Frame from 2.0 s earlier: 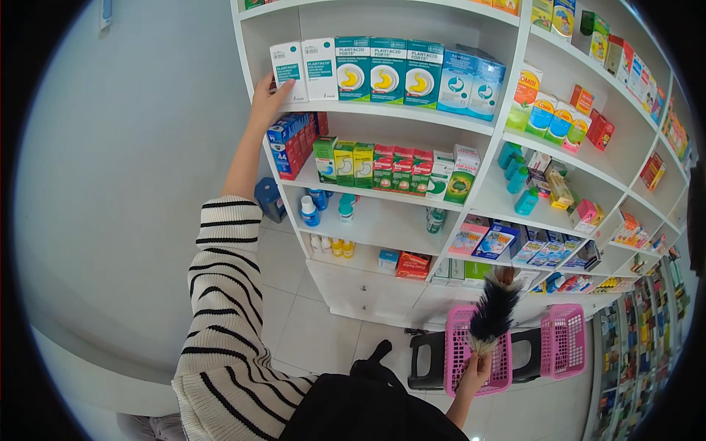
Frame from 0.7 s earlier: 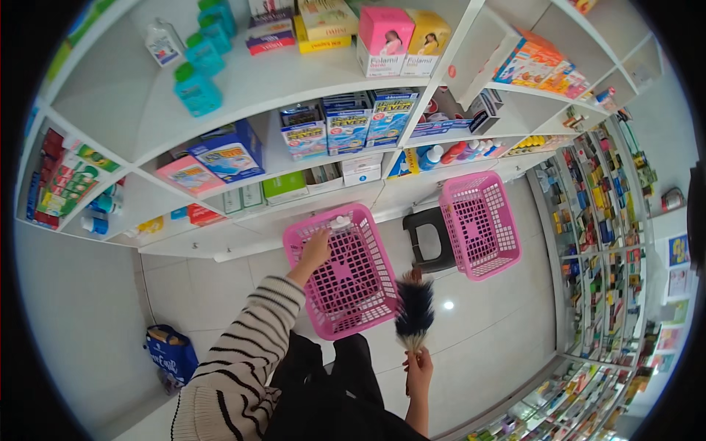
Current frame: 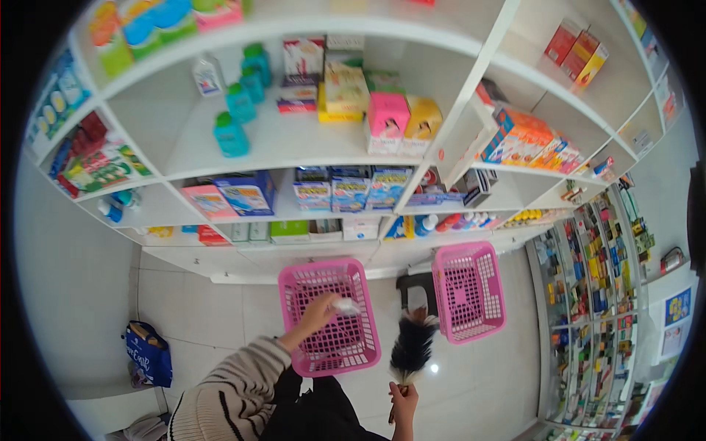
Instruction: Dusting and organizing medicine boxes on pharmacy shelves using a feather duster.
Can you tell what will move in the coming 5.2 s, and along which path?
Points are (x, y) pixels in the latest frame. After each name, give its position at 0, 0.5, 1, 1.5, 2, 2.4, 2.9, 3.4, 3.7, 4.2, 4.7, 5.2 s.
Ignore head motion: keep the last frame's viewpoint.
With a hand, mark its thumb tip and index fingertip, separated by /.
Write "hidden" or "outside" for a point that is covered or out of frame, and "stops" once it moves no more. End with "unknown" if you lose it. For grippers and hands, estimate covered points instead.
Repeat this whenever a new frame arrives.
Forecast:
black feather duster: (410, 353) (362, 296) (263, 370) (280, 373) (340, 346) (320, 356) (322, 347) (357, 329) (286, 399) (293, 416) (349, 339) (303, 405)
white Polysilane bottle: (345, 306) (312, 336) (251, 323) (270, 347) (285, 359) (285, 354) (288, 350) (263, 356) (279, 342) (285, 350) (284, 352) (280, 347)
left hand: (336, 308)/(336, 298) (295, 329)/(302, 302) (225, 318)/(262, 316) (240, 338)/(280, 339) (255, 349)/(290, 346) (266, 341)/(290, 338) (267, 338)/(291, 335) (244, 351)/(280, 344) (255, 339)/(281, 334) (264, 344)/(294, 343) (268, 350)/(292, 346) (266, 347)/(286, 339)
right hand: (390, 385)/(396, 382) (323, 349)/(332, 338) (316, 378)/(310, 369) (336, 401)/(330, 398) (366, 385)/(359, 381) (353, 403)/(344, 399) (356, 393)/(347, 385) (367, 373)/(364, 373) (334, 400)/(326, 394) (340, 410)/(335, 407) (366, 382)/(362, 378) (352, 404)/(340, 394)

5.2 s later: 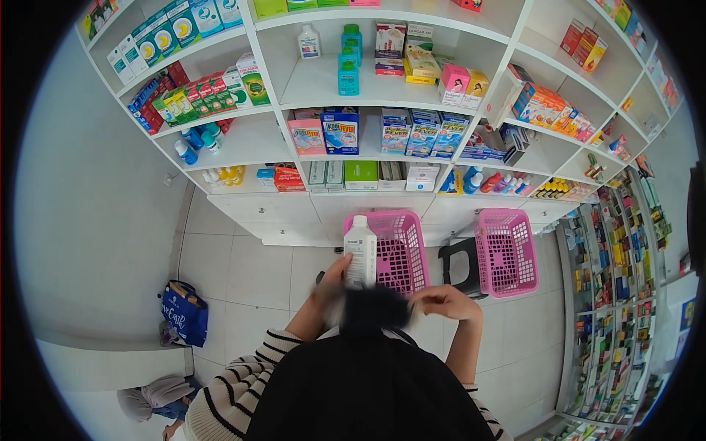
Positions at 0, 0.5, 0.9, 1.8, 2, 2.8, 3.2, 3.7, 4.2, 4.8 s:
black feather duster: (377, 308) (369, 323) (404, 246) (368, 296) (402, 235) (395, 238) (407, 222) (405, 212) (390, 274) (380, 237)
white Polysilane bottle: (360, 256) (357, 260) (355, 249) (355, 244) (356, 247) (356, 247) (351, 252) (347, 251) (330, 223) (320, 198)
left hand: (348, 254)/(365, 250) (345, 254)/(369, 251) (335, 237)/(357, 237) (351, 243)/(364, 243) (360, 249)/(351, 233) (358, 256)/(350, 234) (356, 262)/(349, 237) (335, 248)/(352, 237) (325, 215)/(339, 214) (314, 182)/(331, 182)
right hand: (423, 303)/(413, 293) (415, 312)/(405, 304) (411, 283)/(408, 286) (414, 295)/(409, 292) (423, 275)/(420, 267) (427, 272)/(424, 262) (415, 272)/(413, 265) (404, 261)/(402, 255) (379, 287)/(385, 289) (355, 219)/(363, 209)

